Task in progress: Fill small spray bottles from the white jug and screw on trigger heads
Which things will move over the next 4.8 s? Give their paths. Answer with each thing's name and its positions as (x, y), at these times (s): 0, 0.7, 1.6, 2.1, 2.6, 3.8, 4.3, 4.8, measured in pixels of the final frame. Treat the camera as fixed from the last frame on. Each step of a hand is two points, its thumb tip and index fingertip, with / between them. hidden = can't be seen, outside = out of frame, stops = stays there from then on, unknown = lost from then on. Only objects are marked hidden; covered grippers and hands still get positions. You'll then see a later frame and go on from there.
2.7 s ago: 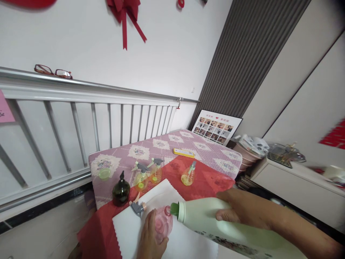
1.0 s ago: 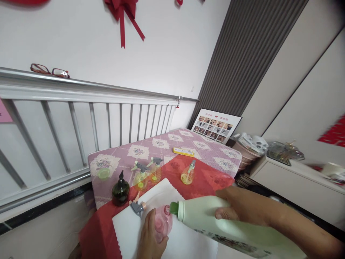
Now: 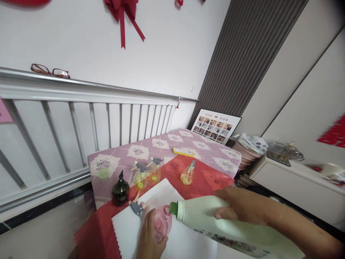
right hand: (216, 213)/(221, 210) (215, 212)/(222, 210) (215, 213)/(220, 211) (215, 212)/(220, 210) (214, 211)/(219, 209) (214, 211)/(220, 210) (214, 212)/(221, 211) (223, 225)/(218, 217)

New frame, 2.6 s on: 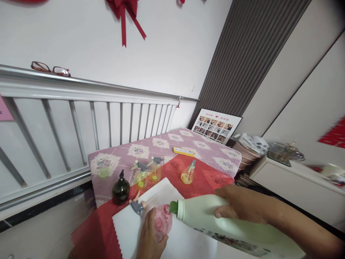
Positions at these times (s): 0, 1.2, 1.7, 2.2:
right hand: (216, 211)/(220, 209) (215, 211)/(221, 210) (216, 212)/(222, 211) (224, 224)/(219, 217)

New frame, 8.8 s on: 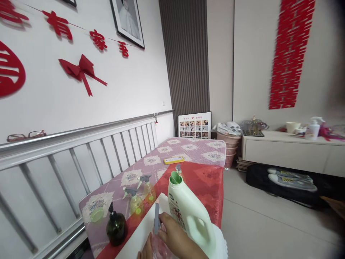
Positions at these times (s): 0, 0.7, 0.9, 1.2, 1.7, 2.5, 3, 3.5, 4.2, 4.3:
pink spray bottle: hidden hidden (160, 248) (162, 246) (164, 242) stops
right hand: (161, 232)/(155, 227) (159, 231)/(154, 221) (158, 231)/(153, 217) (157, 229)/(154, 220) (156, 229)/(154, 224) (157, 231)/(154, 224) (156, 230)/(152, 222) (157, 230)/(148, 219) (158, 229)/(159, 227) (158, 228)/(159, 227)

